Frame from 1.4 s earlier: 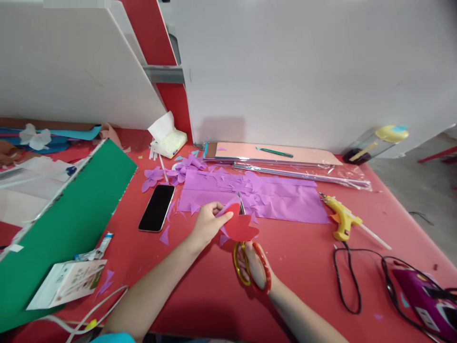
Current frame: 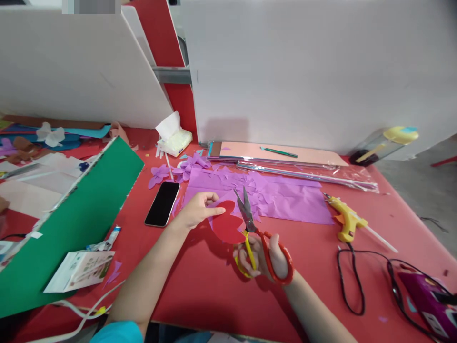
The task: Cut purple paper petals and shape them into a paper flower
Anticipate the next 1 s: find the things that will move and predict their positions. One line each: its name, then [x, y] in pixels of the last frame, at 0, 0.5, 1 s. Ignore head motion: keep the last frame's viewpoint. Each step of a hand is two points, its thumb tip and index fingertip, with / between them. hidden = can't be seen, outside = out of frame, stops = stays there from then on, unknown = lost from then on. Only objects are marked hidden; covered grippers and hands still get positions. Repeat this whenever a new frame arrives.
scissors with red and yellow handles: [251, 229] [277, 219] [279, 223]
red petal template with purple paper: [227, 223] [238, 245] [243, 246]
left hand: [226, 210]/[216, 208] [241, 236]/[235, 230] [243, 233]/[240, 233]
right hand: [276, 232]/[243, 249] [249, 234]/[257, 228] [251, 232]/[259, 227]

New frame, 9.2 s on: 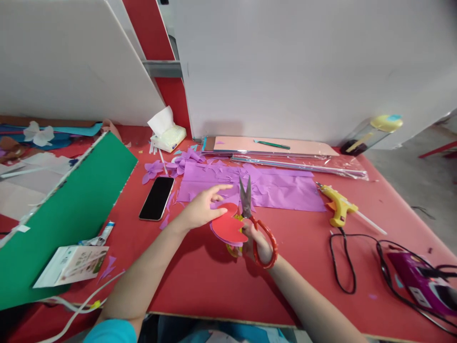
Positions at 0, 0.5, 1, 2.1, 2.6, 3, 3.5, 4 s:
scissors with red and yellow handles: [248, 217] [258, 209] [261, 198] [259, 195] [261, 193] stops
red petal template with purple paper: [228, 225] [233, 235] [231, 212] stops
left hand: [225, 209]/[233, 188] [232, 220]/[242, 199] [227, 206]/[219, 212] [223, 204]/[217, 209] [224, 205]/[213, 211] [224, 207]/[216, 211] [224, 207]/[218, 210] [225, 210]/[220, 210]
right hand: [248, 224]/[236, 234] [239, 220]/[245, 222] [239, 200]/[244, 202] [237, 199]/[244, 198] [238, 197]/[245, 197] unknown

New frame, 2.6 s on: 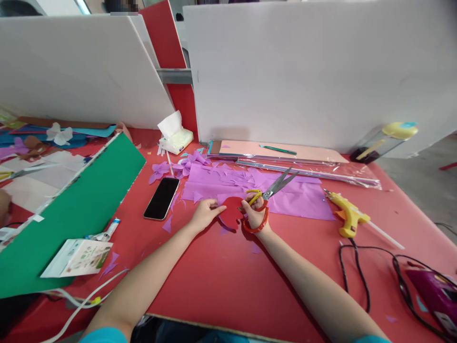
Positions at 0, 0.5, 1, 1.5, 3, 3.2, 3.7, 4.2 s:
left hand: [227, 207]/[216, 213] [227, 209]/[219, 213] [227, 209]/[221, 213] [228, 212]/[223, 212] [224, 204]/[220, 207] [224, 204]/[220, 206] [227, 207]/[225, 207] [230, 213]/[223, 215]

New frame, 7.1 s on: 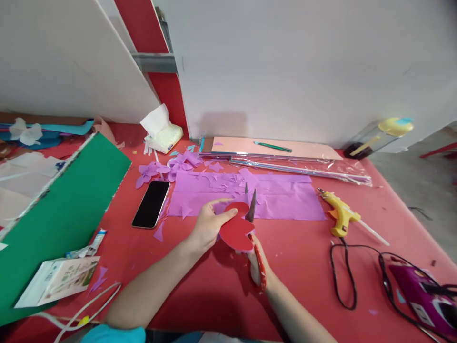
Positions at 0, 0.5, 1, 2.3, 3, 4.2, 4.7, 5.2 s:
scissors with red and yellow handles: hidden [251, 230] [249, 229] [243, 231] [258, 228] [268, 230] stops
red petal template with purple paper: [237, 229] [236, 227] [234, 226] [218, 221] [216, 241] [228, 232] stops
left hand: [239, 210]/[231, 200] [235, 208]/[232, 200] [233, 207]/[231, 199] [220, 204]/[224, 193] [226, 225]/[236, 207] [239, 223]/[226, 225] [237, 220]/[230, 220] [236, 221]/[234, 216]

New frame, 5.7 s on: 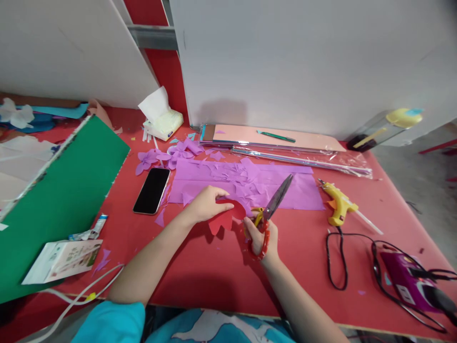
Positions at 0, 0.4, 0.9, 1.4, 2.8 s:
scissors with red and yellow handles: [265, 216] [254, 214] [248, 215] hidden [252, 218]
red petal template with purple paper: [226, 214] [218, 203] [214, 199] [221, 206] [234, 206]
left hand: [233, 206]/[233, 198] [227, 191]/[223, 190] [220, 185]/[215, 185] [226, 191]/[219, 194] [235, 192]/[223, 203]
right hand: [244, 218]/[246, 218] [247, 217]/[238, 221] [251, 233]/[233, 221] unknown

